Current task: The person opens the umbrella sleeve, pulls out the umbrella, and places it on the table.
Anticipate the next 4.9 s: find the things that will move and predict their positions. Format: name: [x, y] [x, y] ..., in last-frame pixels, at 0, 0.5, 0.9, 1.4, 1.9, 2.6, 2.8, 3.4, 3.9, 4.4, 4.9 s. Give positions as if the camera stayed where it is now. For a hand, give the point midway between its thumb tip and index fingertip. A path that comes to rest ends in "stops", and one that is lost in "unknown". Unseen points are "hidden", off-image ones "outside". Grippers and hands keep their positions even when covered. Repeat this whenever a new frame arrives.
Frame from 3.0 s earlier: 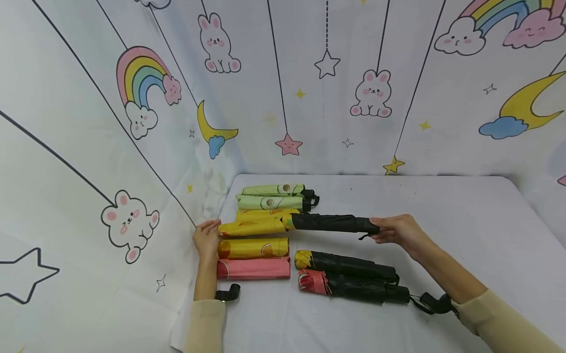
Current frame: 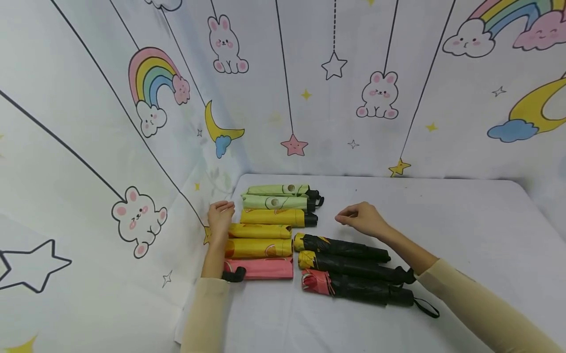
black and yellow folded umbrella: [311, 220] [311, 220] [311, 220] [310, 218] [309, 214] [305, 212] [304, 212] [302, 210] [304, 211] stops
right hand: [338, 219] [323, 213] [317, 217] [314, 217] [312, 211] [304, 209] [303, 209] [302, 206] [309, 207] [316, 206] [321, 206]

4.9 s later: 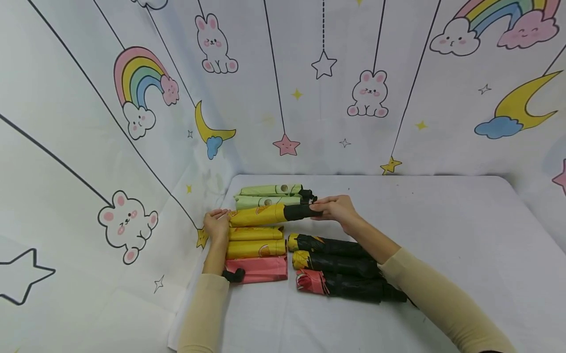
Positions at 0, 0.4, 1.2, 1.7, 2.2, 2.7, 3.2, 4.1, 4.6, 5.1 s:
black and yellow folded umbrella: [301, 211] [302, 211] [307, 211] [310, 211] [315, 212] [323, 215] [329, 221] [333, 228] [326, 226] [326, 226]
left hand: [226, 213] [225, 213] [225, 213] [224, 213] [223, 214] [223, 214] [222, 214] [222, 212] [224, 204] [230, 198]
right hand: [314, 205] [317, 205] [327, 205] [334, 205] [344, 207] [358, 208] [367, 215] [367, 231] [352, 216] [328, 204]

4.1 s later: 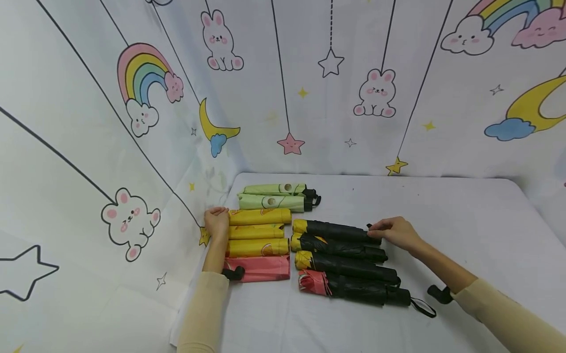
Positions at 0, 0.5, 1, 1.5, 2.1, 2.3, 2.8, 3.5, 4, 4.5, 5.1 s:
left hand: [225, 210] [227, 203] [233, 197] [237, 195] [238, 197] [237, 198] stops
right hand: [371, 233] [356, 217] [332, 205] [320, 200] [314, 200] [313, 197] [312, 196] [303, 195] [303, 195] [306, 195] [308, 195]

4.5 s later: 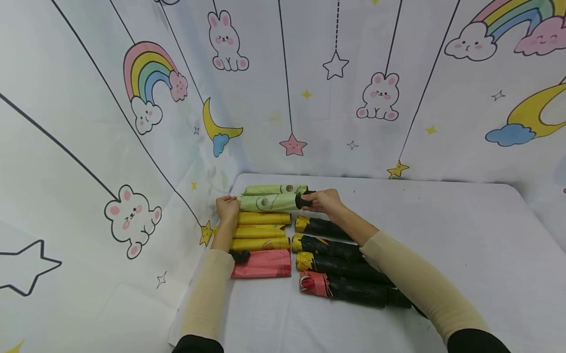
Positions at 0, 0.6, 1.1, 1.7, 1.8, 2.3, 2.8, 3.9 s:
black and pink folded umbrella: [303, 200] [305, 201] [308, 199] [309, 201] [310, 201] [311, 201] [315, 201] [320, 200]
right hand: [308, 196] [310, 196] [314, 195] [314, 197] [315, 197] [320, 196] [330, 196] [338, 196]

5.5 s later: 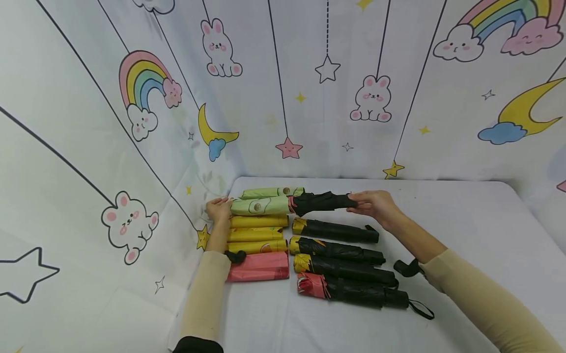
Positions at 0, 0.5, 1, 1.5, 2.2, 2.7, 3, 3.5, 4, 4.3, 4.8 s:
black and pink folded umbrella: [322, 202] [320, 202] [324, 205] [329, 205] [334, 214] [315, 208] stops
left hand: [226, 200] [226, 200] [225, 200] [225, 199] [228, 196] [228, 190] [233, 184] [238, 187] [238, 192] stops
right hand: [352, 197] [358, 197] [367, 198] [374, 201] [374, 216] [366, 209] [352, 200] [332, 194] [320, 192] [316, 194] [313, 195]

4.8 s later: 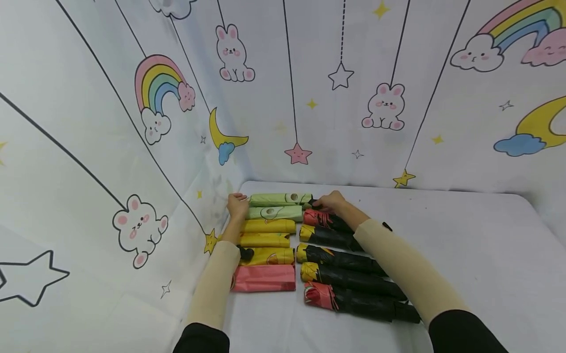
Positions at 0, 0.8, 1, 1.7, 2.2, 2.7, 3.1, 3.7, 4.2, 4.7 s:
black folded umbrella: [317, 203] [312, 196] [310, 195] [312, 196] [312, 194] [315, 192] [316, 192] [318, 192] [322, 192] [324, 192]
right hand: [321, 201] [314, 194] [312, 194] [316, 191] [318, 190] [324, 189] [327, 188] [330, 188] [337, 189] [344, 188]

